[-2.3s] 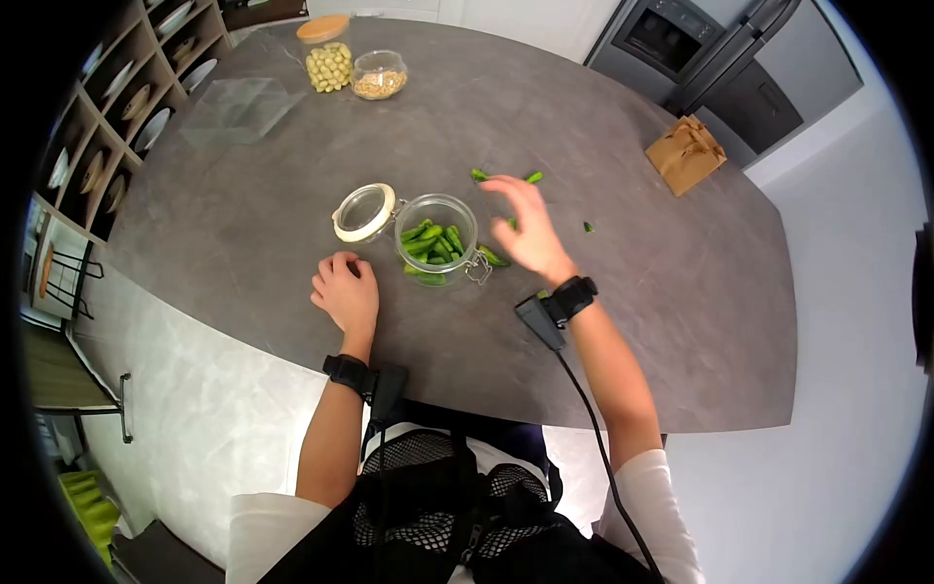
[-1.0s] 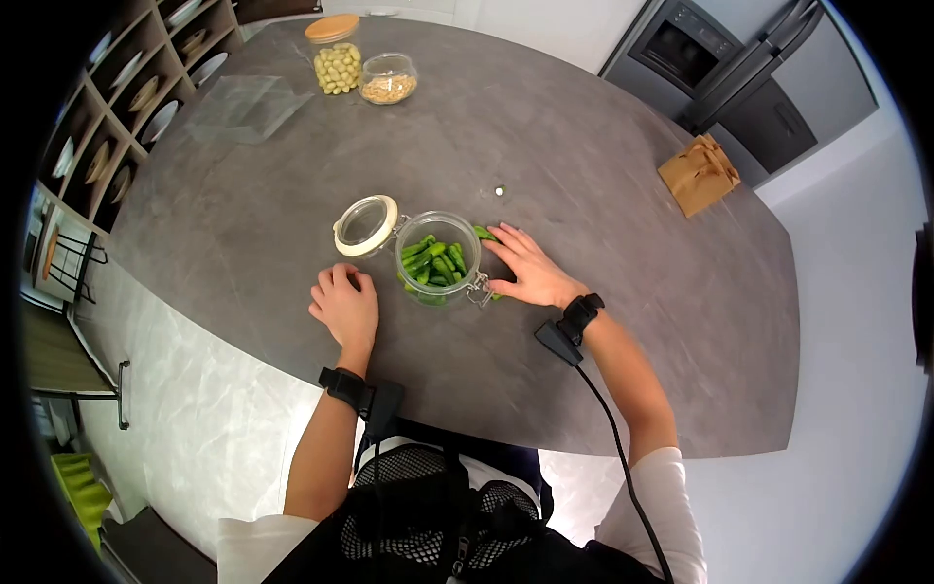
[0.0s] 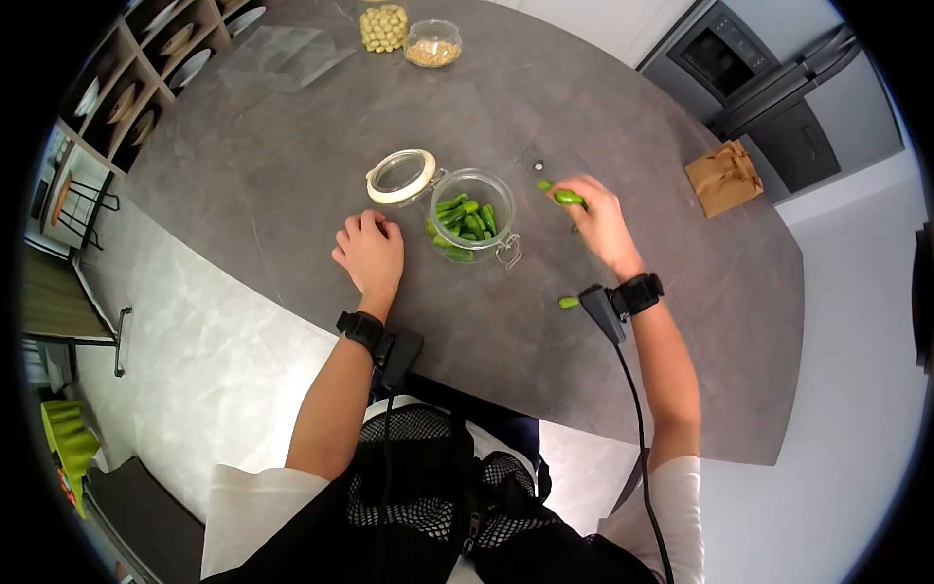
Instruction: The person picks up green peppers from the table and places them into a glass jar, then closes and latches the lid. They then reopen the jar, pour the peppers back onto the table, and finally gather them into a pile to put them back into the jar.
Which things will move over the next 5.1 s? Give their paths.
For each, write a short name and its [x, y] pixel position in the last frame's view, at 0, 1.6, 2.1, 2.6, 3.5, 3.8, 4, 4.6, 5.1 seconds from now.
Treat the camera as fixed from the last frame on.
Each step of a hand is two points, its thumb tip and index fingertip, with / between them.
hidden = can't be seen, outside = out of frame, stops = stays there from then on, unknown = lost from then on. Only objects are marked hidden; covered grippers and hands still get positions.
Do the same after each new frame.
glass jar with hinged clamp lid: [471, 215] [471, 215] [471, 215] [471, 215] [471, 215] [468, 216] [467, 215] [483, 224] [493, 220]
left hand: [385, 227]/[379, 223] [385, 226]/[379, 221] [384, 225]/[378, 222] [385, 226]/[379, 223] [405, 195]/[425, 200] [379, 193]/[399, 195] [372, 182]/[383, 181] [413, 181]/[383, 149] [462, 218]/[481, 194]
right hand: [567, 210]/[559, 196] [542, 165]/[538, 157] [547, 186]/[536, 172] [537, 195]/[532, 170] [623, 273]/[620, 269] [568, 259]/[565, 252] [535, 256]/[535, 246] [508, 263]/[518, 236] [514, 261]/[525, 237]

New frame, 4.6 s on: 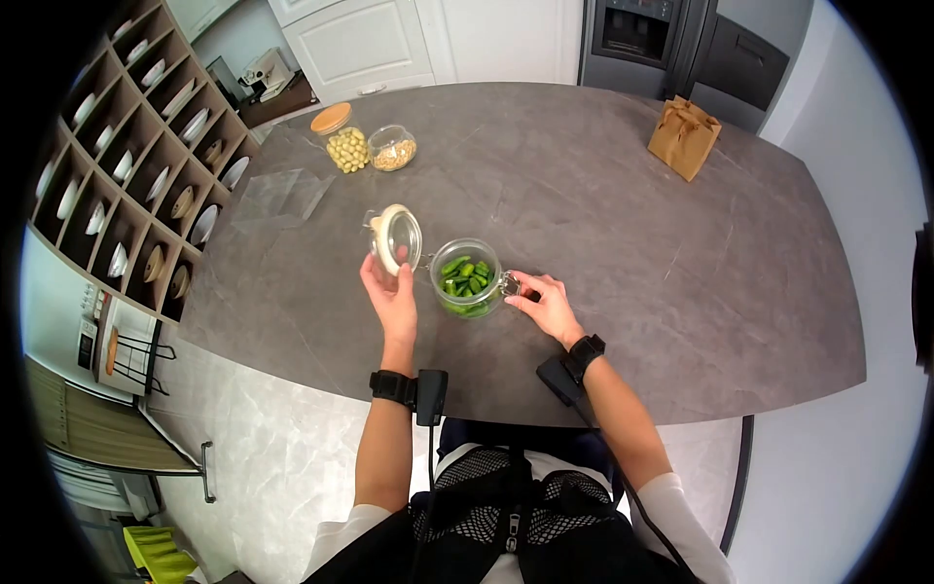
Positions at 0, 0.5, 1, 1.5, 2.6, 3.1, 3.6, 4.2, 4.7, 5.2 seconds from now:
glass jar with hinged clamp lid: [467, 277] [473, 271] [475, 269] [474, 269] [489, 265] [508, 268] stops
left hand: [405, 265]/[375, 250] [450, 280]/[454, 256] [470, 295]/[468, 266] [470, 292]/[464, 259] [493, 302]/[488, 235] [503, 300]/[529, 242] stops
right hand: [508, 302]/[510, 276] [514, 298]/[517, 275] [514, 298]/[518, 276] [514, 299]/[519, 277] [516, 294]/[529, 262] [533, 281]/[540, 262] [555, 271]/[556, 263] [539, 272]/[543, 254] [557, 281]/[546, 264] [535, 250]/[544, 238]

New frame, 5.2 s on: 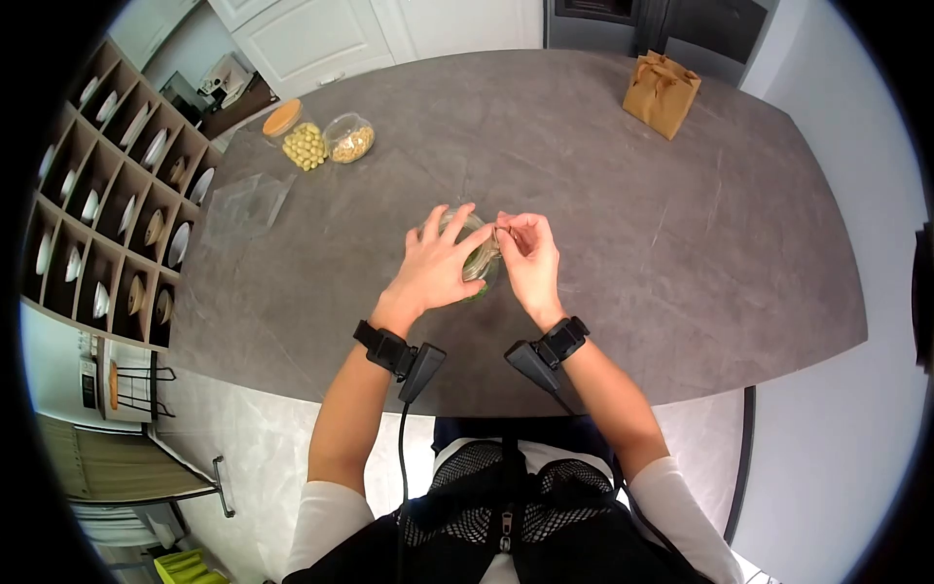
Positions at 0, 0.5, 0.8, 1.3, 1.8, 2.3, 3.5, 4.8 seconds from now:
glass jar with hinged clamp lid: [473, 253] [473, 255] [470, 253] [471, 252] [474, 253] [473, 251] [464, 250] [487, 239]
bunch of green peppers: hidden hidden hidden hidden hidden hidden [465, 268] [486, 256]
left hand: [476, 284]/[489, 230] [476, 284]/[494, 230] [477, 286]/[493, 219] [478, 286]/[493, 222] [478, 285]/[497, 231] [476, 279]/[498, 231] [441, 265]/[417, 241] [491, 261]/[441, 210]
right hand: [500, 233]/[508, 218] [504, 223]/[510, 229] [522, 223]/[511, 241] [512, 224]/[520, 223] [515, 225]/[515, 236] [508, 219]/[508, 258] [506, 272]/[507, 244] [548, 223]/[531, 237]

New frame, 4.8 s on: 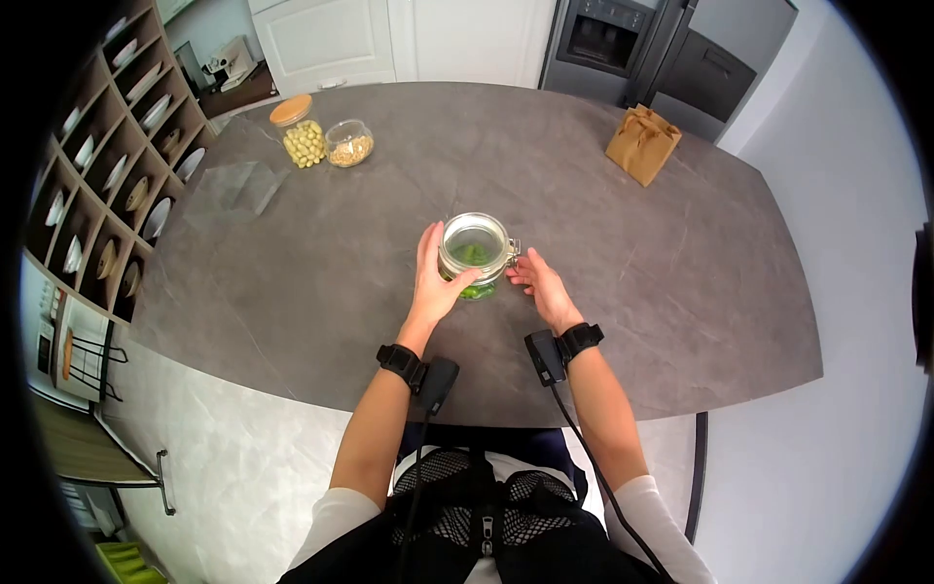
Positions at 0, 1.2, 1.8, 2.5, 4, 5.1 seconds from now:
bunch of green peppers: [474, 270] [487, 266] [487, 266] [487, 266] [470, 263] [454, 259]
left hand: [477, 276]/[437, 222] [498, 270]/[487, 226] [496, 270]/[488, 226] [499, 269]/[483, 221] [377, 263]/[400, 253] [449, 193]/[442, 194]
right hand: [532, 248]/[512, 260] [515, 244]/[511, 267] [515, 246]/[511, 265] [523, 235]/[528, 249] [483, 288]/[511, 239] [491, 274]/[487, 276]

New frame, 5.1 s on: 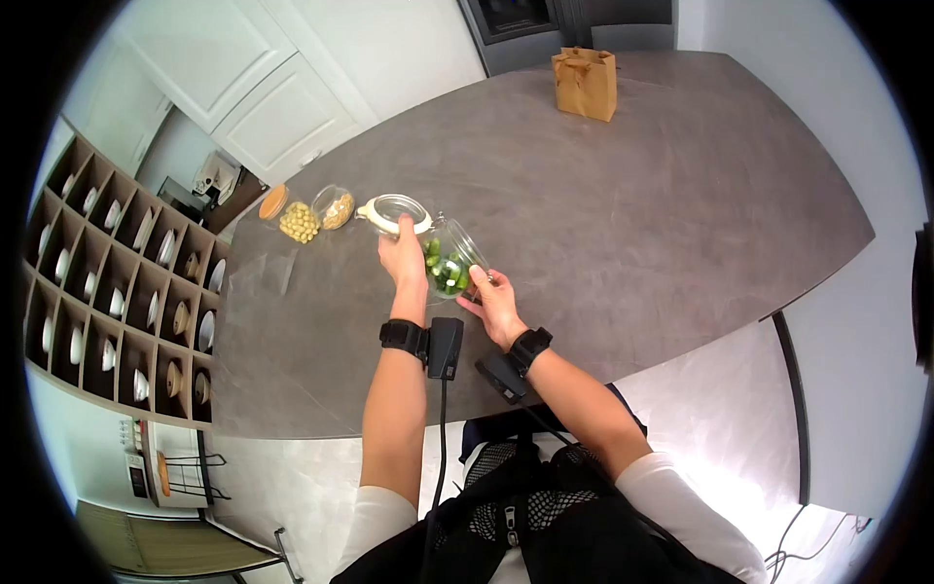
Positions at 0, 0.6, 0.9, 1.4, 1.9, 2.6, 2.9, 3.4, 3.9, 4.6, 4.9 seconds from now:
glass jar with hinged clamp lid: [452, 258] [480, 239] [489, 243] [463, 217] [392, 287] stops
bunch of green peppers: [448, 267] [485, 255] [505, 252] stops
green pepper: hidden hidden hidden [537, 318] [537, 318] [537, 318] [537, 318] [465, 313] [400, 315] [378, 288] [378, 288]
left hand: [402, 216]/[403, 218] [480, 181]/[455, 188] [509, 179]/[482, 182] [477, 149]/[448, 153] [341, 316]/[344, 295] [350, 324]/[371, 313] [352, 331]/[381, 330] [472, 320]/[463, 306] [413, 318]/[399, 310] [385, 322]/[388, 323] [394, 325]/[392, 324]
right hand: [471, 268]/[479, 270] [496, 256]/[464, 273] [499, 257]/[451, 268] [477, 243]/[439, 252] [394, 306]/[421, 266] [411, 303]/[424, 258] [479, 250]/[491, 233] [577, 230]/[583, 232] [561, 252]/[557, 254] [542, 320]/[536, 297] [540, 313]/[533, 295]

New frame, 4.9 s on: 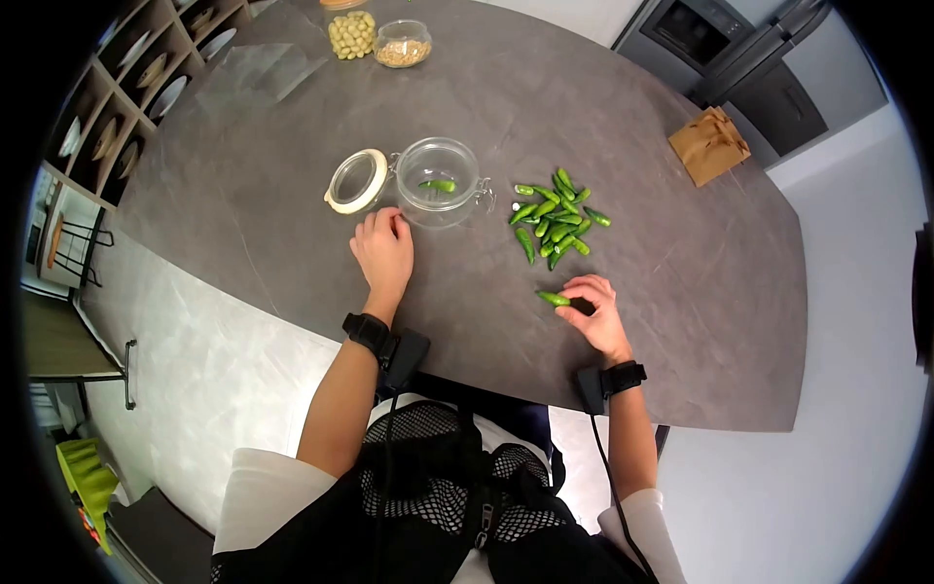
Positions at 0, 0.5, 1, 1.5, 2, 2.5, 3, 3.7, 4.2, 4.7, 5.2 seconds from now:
green pepper: [553, 298] [497, 189] [418, 212] stops
green pepper: [579, 245] [579, 245] [579, 245] [579, 245] [583, 243] [486, 155] [425, 189] stops
green pepper: hidden hidden hidden hidden hidden hidden hidden [563, 218] [509, 203] [445, 189] [445, 189]
left hand: [399, 219]/[397, 216] [397, 220]/[394, 214] [402, 220]/[397, 207] [382, 226]/[380, 225] [319, 222]/[298, 214] stops
right hand: [559, 312]/[565, 292] [509, 201]/[506, 184] [570, 210]/[570, 199] [573, 251]/[577, 238] [588, 253]/[594, 239] [496, 166]/[503, 145] [572, 224]/[575, 215] [559, 230]/[567, 220] [522, 176]/[529, 165] [559, 244]/[579, 214] [553, 223]/[557, 207]

